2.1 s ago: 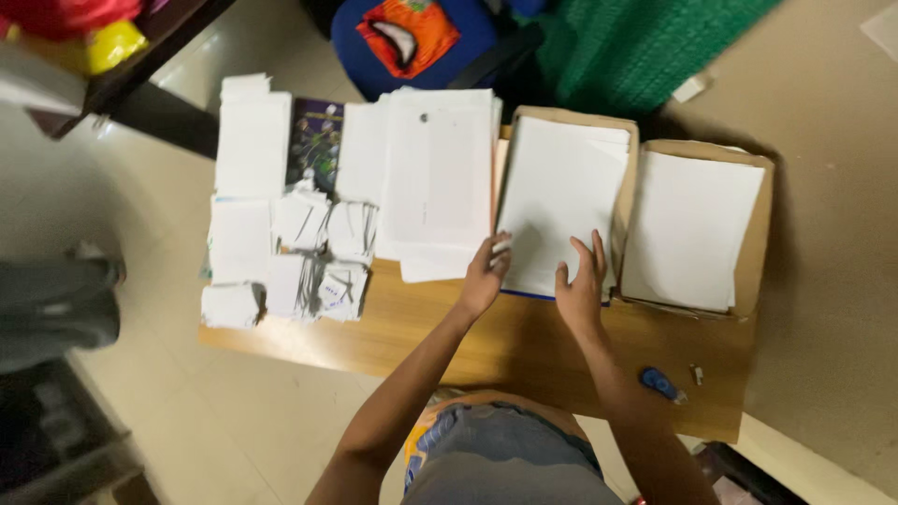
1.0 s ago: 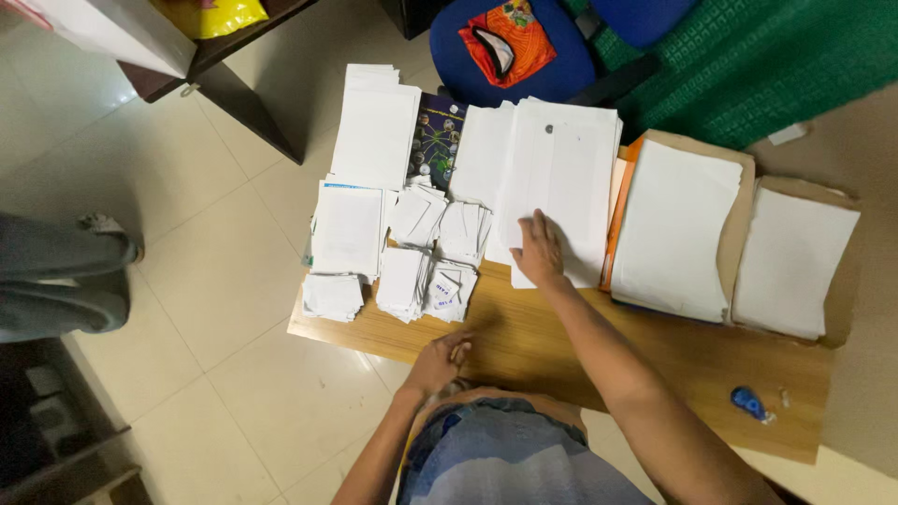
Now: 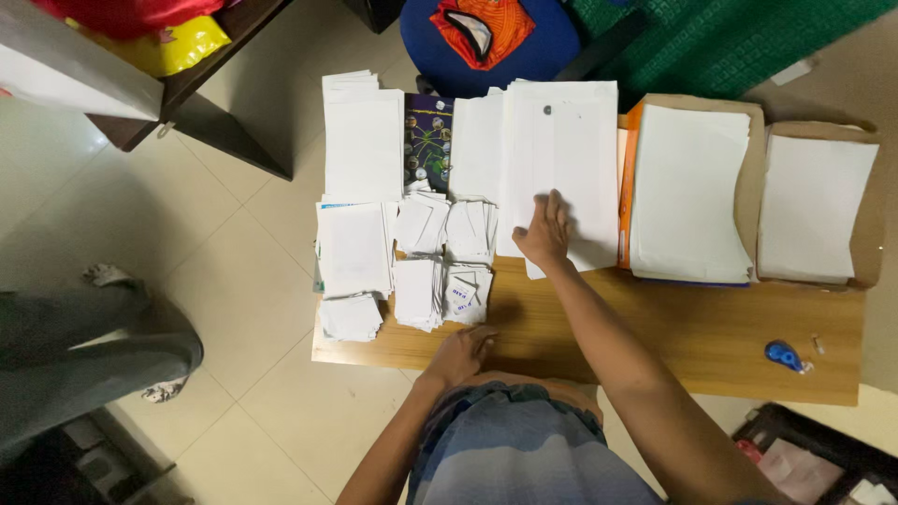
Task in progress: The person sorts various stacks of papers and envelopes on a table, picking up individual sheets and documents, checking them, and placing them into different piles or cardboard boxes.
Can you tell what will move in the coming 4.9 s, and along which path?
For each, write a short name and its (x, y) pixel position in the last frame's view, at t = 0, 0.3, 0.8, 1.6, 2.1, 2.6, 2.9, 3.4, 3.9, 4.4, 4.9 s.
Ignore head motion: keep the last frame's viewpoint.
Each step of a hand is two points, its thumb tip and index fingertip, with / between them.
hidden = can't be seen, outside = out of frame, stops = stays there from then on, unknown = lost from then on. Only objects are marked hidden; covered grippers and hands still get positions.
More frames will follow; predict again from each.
white sheet with blue stamp: (564, 173) (563, 171) (568, 168) (538, 213) (527, 241) (670, 207) (675, 171) (685, 216) (797, 214) (802, 196) (802, 196)
left hand: (491, 341)/(497, 329) (494, 332)/(501, 321) (481, 330)/(489, 317) (511, 304)/(516, 300) (512, 275)/(521, 274) (657, 226)/(645, 201) (670, 192)/(664, 166) (718, 229)/(725, 200) (840, 239)/(836, 202) (670, 305)/(663, 282) (680, 248)/(691, 232)
right hand: (517, 232)/(539, 196) (515, 237)/(542, 197) (542, 215)/(545, 218) (585, 249)/(567, 244) (589, 299)/(586, 287) (765, 288)/(744, 290) (757, 254)/(743, 257) (803, 291)/(760, 292) (859, 280)/(833, 280) (880, 265)/(886, 253) (715, 251)/(721, 223)

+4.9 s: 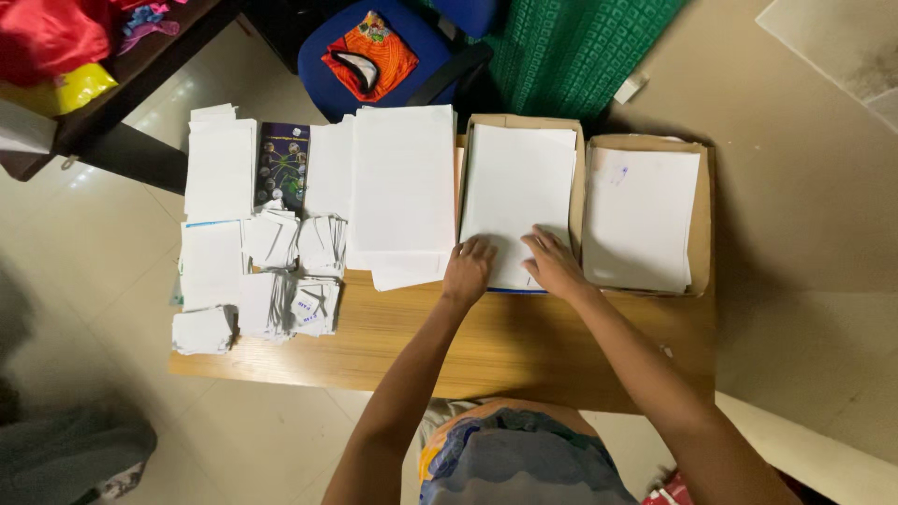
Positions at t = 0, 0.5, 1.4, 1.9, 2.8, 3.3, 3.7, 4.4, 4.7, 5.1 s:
plain white sheet: (406, 178) (406, 178) (406, 178) (379, 180) (373, 299) (444, 322) (510, 272) (516, 219) (516, 184) (511, 190)
left hand: (485, 261)/(494, 245) (473, 259)/(481, 243) (375, 305)/(375, 301) (309, 348)/(319, 341) (313, 306)/(320, 302) (401, 308)/(410, 302) (469, 298)/(464, 285) (472, 271)/(471, 247) (476, 244)/(478, 216) (472, 243)/(462, 217)
right hand: (523, 264)/(525, 237) (539, 259)/(543, 238) (377, 301)/(373, 282) (375, 249)/(366, 230) (408, 333)/(437, 307) (479, 338)/(482, 328) (556, 330)/(554, 319) (565, 278)/(571, 261) (553, 244)/(548, 244) (542, 247)/(536, 245)

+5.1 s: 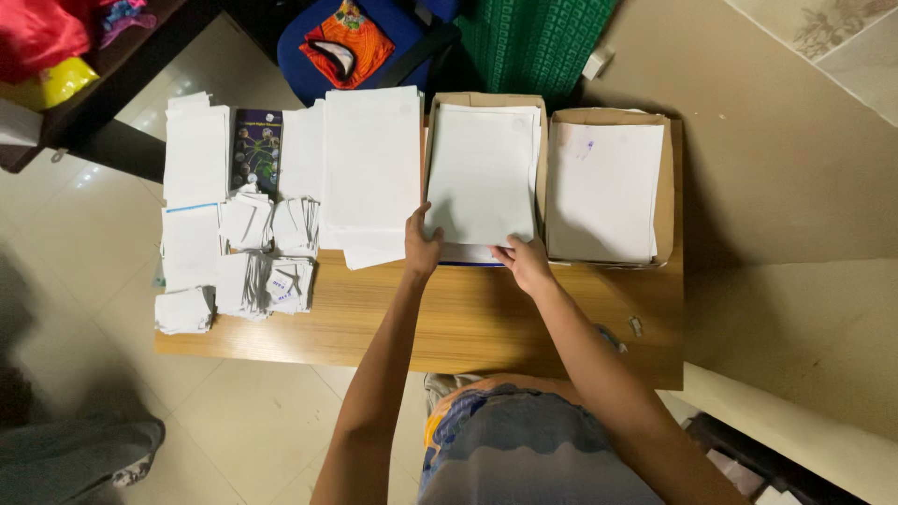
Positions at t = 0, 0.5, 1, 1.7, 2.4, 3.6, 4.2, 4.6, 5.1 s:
plain white sheet: (481, 180) (482, 174) (485, 169) (455, 168) stops
plain white sheet: (372, 159) (372, 159) (372, 159) (372, 159) (372, 159) (372, 159) (371, 157) (365, 160) (326, 253)
left hand: (438, 232)/(427, 205) (443, 246)/(429, 226) (437, 333)/(437, 317) (329, 242)/(321, 231) (309, 305)/(315, 296) (304, 277)/(311, 268) (294, 267)/(301, 258) (285, 245)/(293, 238) (283, 234)/(299, 239)
right hand: (508, 235)/(504, 233) (506, 235)/(505, 234) (492, 236)/(479, 237) (366, 307)/(360, 313) (333, 233)/(325, 207) (328, 218)/(330, 194) (319, 228)/(326, 191) (322, 217)/(331, 212) (288, 319)/(294, 303)

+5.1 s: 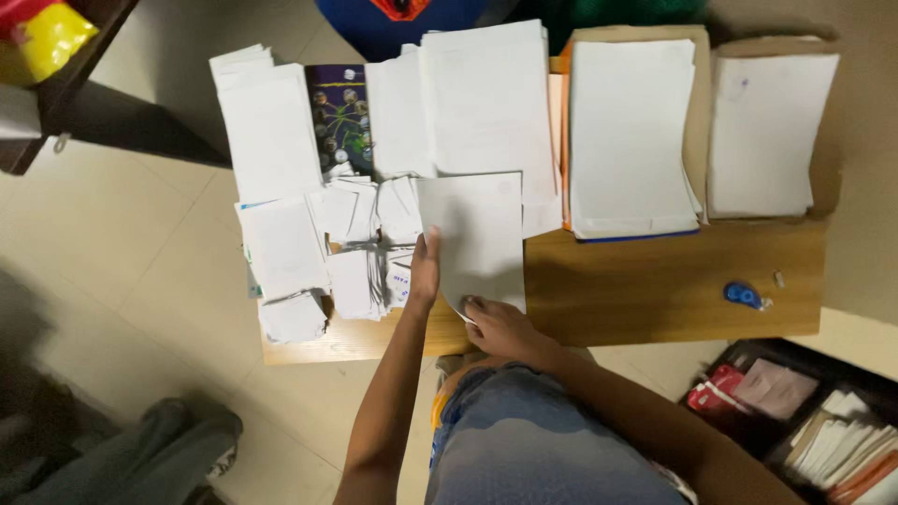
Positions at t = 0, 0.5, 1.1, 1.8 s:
plain white sheet: (474, 241) (503, 263) (583, 206) (622, 126)
left hand: (433, 228)/(435, 227) (477, 273)/(478, 268) (560, 243)/(530, 225) (553, 267)/(541, 251)
right hand: (471, 327)/(468, 308) (570, 298)/(575, 279) (644, 265)/(644, 260) (693, 163)/(707, 143)

